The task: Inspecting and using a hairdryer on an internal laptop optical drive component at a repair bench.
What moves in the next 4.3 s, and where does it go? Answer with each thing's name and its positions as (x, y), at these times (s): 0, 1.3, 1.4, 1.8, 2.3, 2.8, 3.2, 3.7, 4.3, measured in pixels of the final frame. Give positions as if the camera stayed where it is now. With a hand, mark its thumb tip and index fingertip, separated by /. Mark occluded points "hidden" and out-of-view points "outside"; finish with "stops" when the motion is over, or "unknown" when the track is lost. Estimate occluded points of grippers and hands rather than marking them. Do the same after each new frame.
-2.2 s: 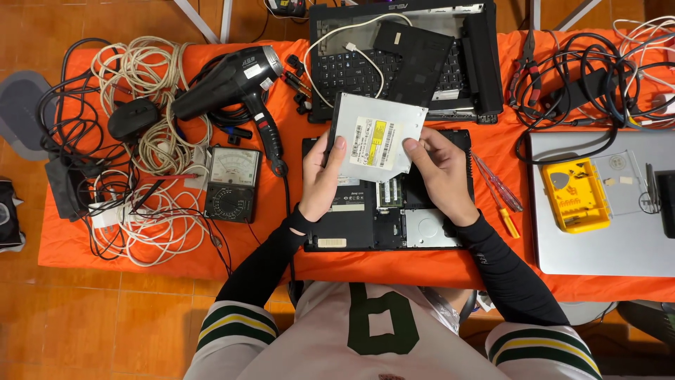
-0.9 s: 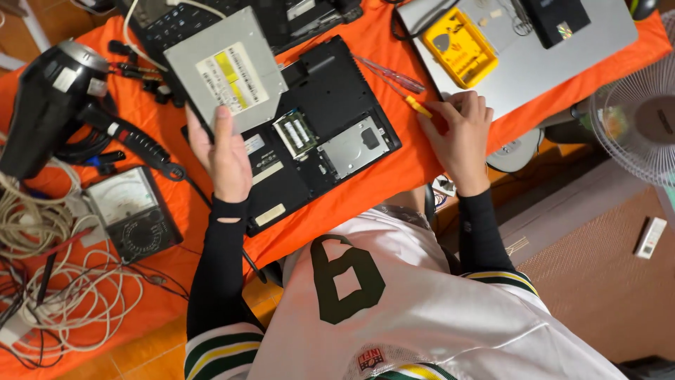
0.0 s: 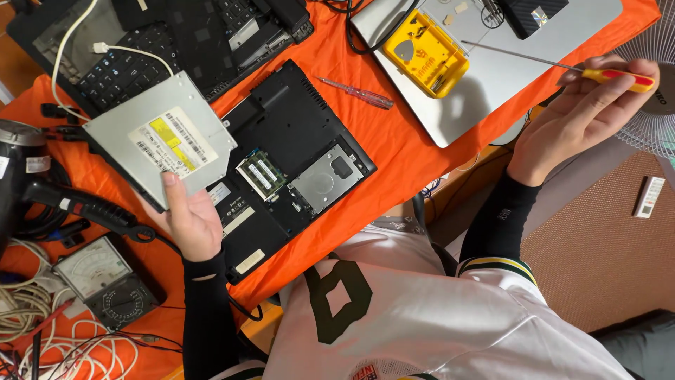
silver laptop optical drive: (162, 140) (171, 147) (170, 148) (182, 148) (194, 158) (198, 162) stops
long screwdriver with yellow and red handle: (559, 65) (524, 61) (525, 62) (483, 40) (361, 41) (324, 77) (322, 87) (322, 90) (319, 92)
left hand: (172, 176)/(145, 146) (176, 181)/(163, 148) (175, 182)/(159, 149) (193, 187)/(174, 159) (200, 192)/(190, 165) stops
right hand: (625, 82)/(619, 68) (581, 72)/(573, 65) (581, 73)/(571, 66) (560, 48)/(539, 42) (438, 13)/outside (379, 39)/(368, 36) (371, 46)/(362, 46) (368, 47)/(361, 51) (364, 50)/(357, 53)

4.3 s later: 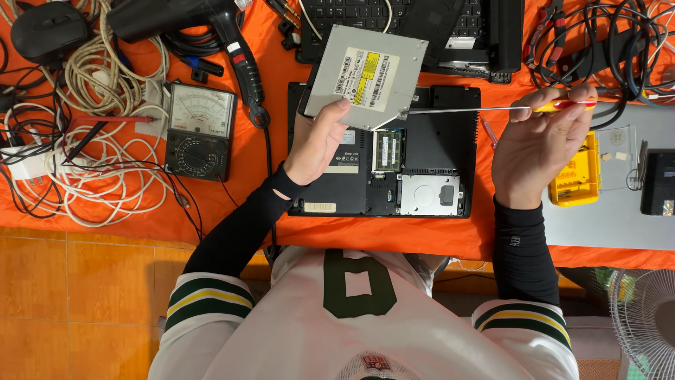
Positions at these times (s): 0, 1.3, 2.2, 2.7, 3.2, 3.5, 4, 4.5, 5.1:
long screwdriver with yellow and red handle: (503, 108) (507, 111) (508, 118) (508, 121) (509, 123) (509, 125) (506, 129) (506, 131) (502, 134)
right hand: (581, 109)/(568, 105) (587, 113)/(572, 113) (588, 126)/(575, 127) (580, 142)/(575, 135) (578, 141)/(576, 136) (565, 146)/(578, 140) (558, 155)/(580, 142) (562, 158)/(576, 147) (556, 167)/(571, 153)

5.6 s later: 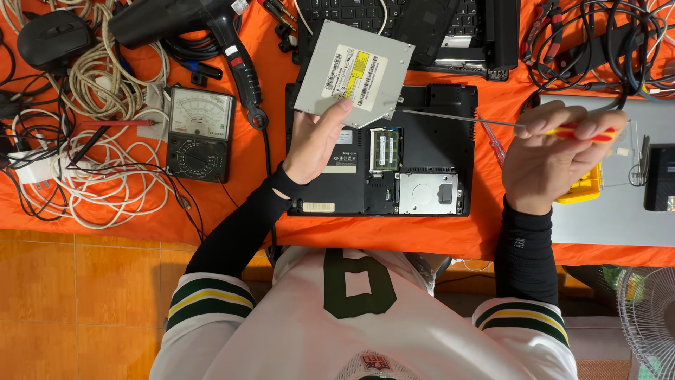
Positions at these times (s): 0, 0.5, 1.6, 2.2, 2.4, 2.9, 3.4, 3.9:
silver laptop optical drive: (353, 75) (358, 72) (355, 69) (353, 68) (351, 67) (349, 65) (345, 61) (341, 60)
long screwdriver with yellow and red handle: (506, 123) (501, 103) (501, 110) (494, 128) (493, 129) (490, 130) (487, 130) (480, 134)
left hand: (345, 106)/(347, 77) (351, 110)/(350, 76) (351, 107)/(350, 75) (347, 103)/(345, 72) (345, 103)/(343, 72) (344, 101)/(343, 67) (340, 97)/(341, 62) (334, 93)/(334, 58)
right hand: (582, 133)/(576, 132) (575, 106)/(566, 103) (572, 111)/(565, 112) (550, 149)/(566, 142) (561, 158)/(562, 146) (559, 162)/(552, 151) (551, 159)/(550, 148) (544, 170)/(542, 161)

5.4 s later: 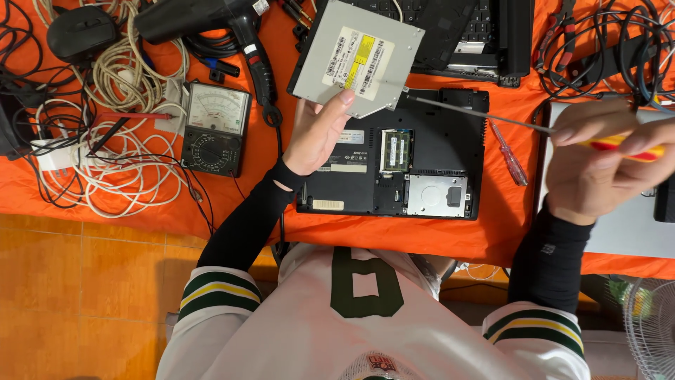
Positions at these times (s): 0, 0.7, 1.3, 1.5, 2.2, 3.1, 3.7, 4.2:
silver laptop optical drive: (355, 60) (353, 60) (353, 60) (353, 60) (353, 62) (348, 57) (338, 47) (337, 45)
long screwdriver with yellow and red handle: (536, 128) (536, 164) (516, 176) (514, 175) (507, 170) (483, 168) (460, 165) (485, 159)
left hand: (348, 96)/(351, 63) (341, 120)/(341, 73) (339, 124)/(345, 82) (341, 125)/(342, 79) (361, 133)/(354, 98) (359, 127)/(352, 101) (342, 114)/(334, 69) (335, 110)/(333, 69)
right hand: (604, 157)/(627, 140) (572, 190)/(602, 214) (536, 196)/(550, 223) (533, 196)/(550, 219) (520, 211)/(539, 219) (498, 207)/(514, 208) (472, 222)/(488, 209) (505, 220)/(520, 210)

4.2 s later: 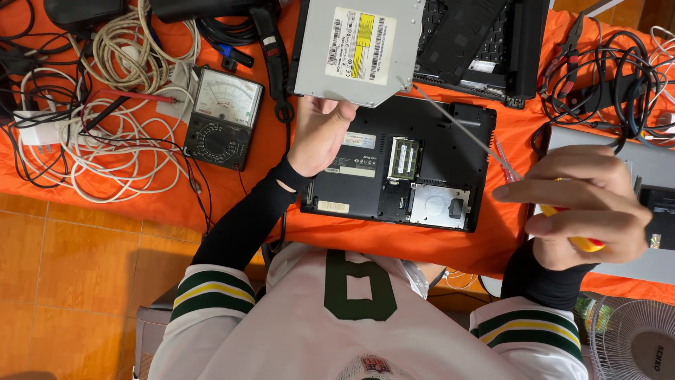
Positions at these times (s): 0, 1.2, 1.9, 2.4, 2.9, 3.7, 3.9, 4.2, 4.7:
silver laptop optical drive: (356, 46) (372, 49) (374, 52) (374, 52) (371, 54) (369, 55) stops
long screwdriver with yellow and red handle: (506, 167) (547, 104) (545, 105) (539, 109) (526, 116) (506, 126) (505, 126) (504, 128) (500, 128)
left hand: (349, 110)/(348, 70) (359, 107)/(361, 65) (363, 109)/(364, 66) (362, 107)/(360, 64) (360, 108)/(358, 68) (359, 108)/(356, 69) stops
right hand: (527, 226)/(536, 218) (607, 132)/(602, 132) (601, 133)/(601, 130) (597, 132)/(599, 131) (581, 135)/(582, 134) (553, 147)/(563, 144) (550, 149)/(559, 147) (547, 150)/(559, 147) (540, 152)/(550, 150)

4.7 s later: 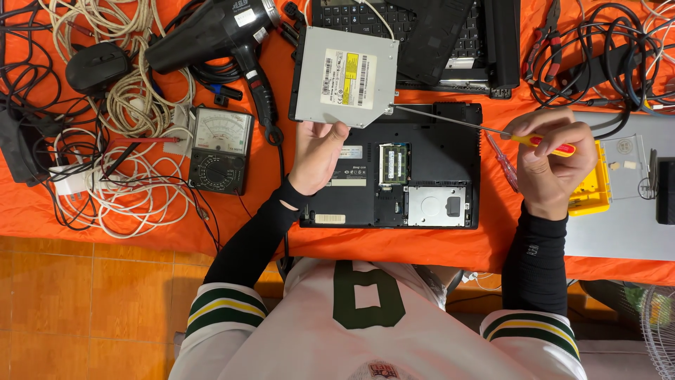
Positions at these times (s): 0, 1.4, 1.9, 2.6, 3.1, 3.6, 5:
long screwdriver with yellow and red handle: (485, 129) (484, 130) (479, 134) (474, 138) (468, 135) (462, 141) (478, 129)
left hand: (341, 129)/(336, 90) (341, 124)/(337, 88) (334, 121)/(330, 86) (328, 117)/(332, 88) (333, 107)/(342, 80) (347, 120)/(349, 90) (357, 129)/(348, 87)
right hand: (528, 151)/(542, 146) (528, 153)/(544, 148) (515, 159)/(530, 160) (507, 165)/(519, 164) (498, 155)/(513, 164) (494, 159)/(506, 169) (519, 164)/(537, 162)

